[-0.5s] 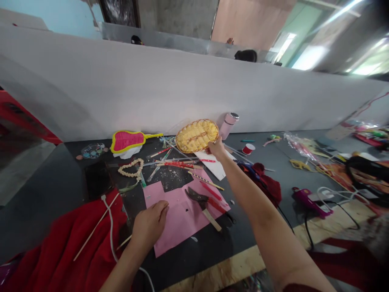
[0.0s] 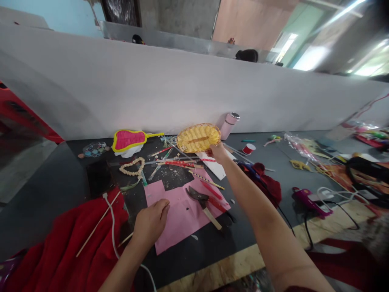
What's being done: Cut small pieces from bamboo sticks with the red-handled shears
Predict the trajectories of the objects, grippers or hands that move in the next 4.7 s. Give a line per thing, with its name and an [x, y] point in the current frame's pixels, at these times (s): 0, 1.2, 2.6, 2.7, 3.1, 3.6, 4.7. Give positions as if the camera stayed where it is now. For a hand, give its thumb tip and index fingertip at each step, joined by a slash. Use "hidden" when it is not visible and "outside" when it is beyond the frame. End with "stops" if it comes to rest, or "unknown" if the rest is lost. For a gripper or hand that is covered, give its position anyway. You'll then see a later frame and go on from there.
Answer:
yellow woven basket: hidden [125, 160] [163, 170] [166, 170] [174, 165] [174, 167] [192, 135]
thin bamboo stick: [127, 238] [106, 198] hidden hidden hidden hidden [145, 192]
left hand: [166, 205]/[169, 205] [126, 190]/[121, 188] [154, 196]/[154, 195] [156, 197]/[155, 195] [148, 193]/[143, 179] [147, 194]/[147, 187] [149, 196]/[150, 190]

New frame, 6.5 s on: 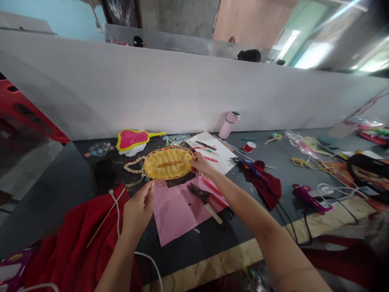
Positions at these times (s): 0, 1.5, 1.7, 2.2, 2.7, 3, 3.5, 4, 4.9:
red-handled shears: [205, 196] [207, 188] [184, 190] [181, 193] [181, 193] [181, 193] [182, 198] [183, 197] [184, 193]
thin bamboo stick: [150, 187] [131, 229] [142, 218] [164, 195] [164, 197] hidden hidden hidden [168, 198]
left hand: [153, 190]/[154, 183] [168, 189]/[167, 185] [164, 190]/[165, 186] [167, 197]/[169, 194] [170, 198]/[172, 198] [171, 200]/[174, 200] [173, 201]/[175, 207] [175, 200]/[177, 208] [173, 198]/[173, 196]
right hand: [188, 161]/[191, 157] [203, 196]/[196, 187] [194, 200]/[185, 189] [193, 209]/[183, 194] [192, 208]/[183, 195] [192, 207]/[183, 195] [190, 209]/[181, 188] [193, 208]/[183, 186] [193, 205]/[185, 184]

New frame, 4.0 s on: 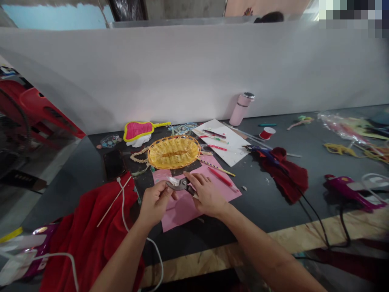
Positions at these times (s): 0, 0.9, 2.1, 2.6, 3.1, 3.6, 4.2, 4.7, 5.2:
red-handled shears: [184, 184] [185, 180] [184, 181] [185, 183] [201, 170] [186, 183] stops
thin bamboo stick: hidden [167, 184] [168, 186] [171, 182] [175, 178] [168, 188] [166, 189] [167, 189] hidden
left hand: [173, 186]/[176, 194] [173, 184]/[173, 182] [172, 185]/[175, 187] [172, 186]/[174, 192] [172, 185]/[174, 180] [173, 186]/[175, 189] [173, 186]/[177, 186] [172, 187]/[176, 188] [171, 185]/[175, 189]
right hand: [196, 196]/[184, 173] [197, 193]/[187, 172] [197, 194]/[186, 170] [198, 193]/[185, 172] [209, 179]/[199, 158] [197, 194]/[186, 170] [195, 195]/[183, 174] [195, 194]/[185, 171] [195, 195]/[184, 174]

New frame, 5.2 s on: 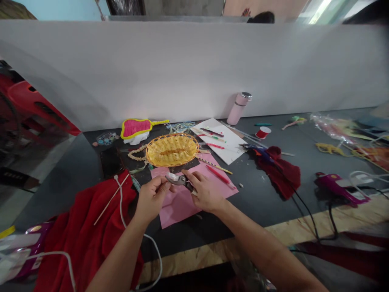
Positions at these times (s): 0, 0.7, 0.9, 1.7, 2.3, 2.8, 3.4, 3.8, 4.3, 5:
thin bamboo stick: hidden hidden hidden hidden [134, 210] [136, 209] [135, 208] [150, 193] [163, 179] [162, 189]
left hand: [170, 182]/[173, 186] [172, 184]/[175, 190] [171, 182]/[174, 186] [171, 185]/[175, 193] [170, 184]/[175, 186] [171, 185]/[177, 187] [170, 183]/[174, 184] [170, 183]/[172, 190] [167, 184]/[169, 187] [164, 188]/[165, 194]

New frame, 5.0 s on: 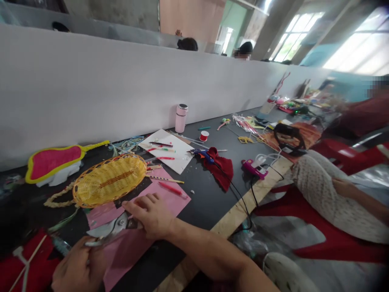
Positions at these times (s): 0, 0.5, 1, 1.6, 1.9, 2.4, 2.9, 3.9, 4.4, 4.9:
red-handled shears: [122, 224] [128, 219] [134, 219] [142, 224] [138, 226] [140, 225] [135, 223] [128, 224] [132, 222] [133, 223]
thin bamboo stick: [92, 244] [104, 238] [47, 283] outside outside outside outside [92, 253] outside [105, 245]
left hand: [96, 240]/[97, 249] [103, 241]/[107, 241] [106, 242]/[112, 244] [104, 245]/[115, 243] [106, 249]/[115, 247] [110, 246]/[119, 250] [107, 240]/[112, 251] [95, 248]/[100, 264] [107, 243]/[112, 246] [104, 245]/[112, 252]
right hand: [137, 226]/[123, 202] [140, 219]/[130, 198] [144, 218]/[131, 199] [152, 241]/[146, 235] [152, 243]/[143, 232] [150, 240]/[141, 228] [150, 237]/[134, 215] [144, 235]/[127, 213] [147, 231]/[130, 213] [149, 227]/[130, 208]

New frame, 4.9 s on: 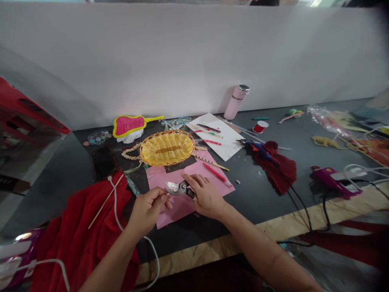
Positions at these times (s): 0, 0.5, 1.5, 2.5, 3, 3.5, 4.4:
red-handled shears: [183, 188] [183, 190] [182, 187] [184, 183] [185, 183] [193, 190] [192, 186]
thin bamboo stick: [167, 195] [131, 221] [133, 217] [155, 203] [154, 203] [156, 218] [155, 213]
pink paper sheet: [184, 200] [184, 200] [184, 200] [184, 200] [184, 200] [187, 206] [185, 177]
left hand: [167, 194]/[171, 202] [165, 193]/[168, 199] [167, 194]/[169, 193] [159, 163]/[158, 165] [160, 157]/[159, 158] [169, 194]/[175, 191] [153, 174]/[165, 167]

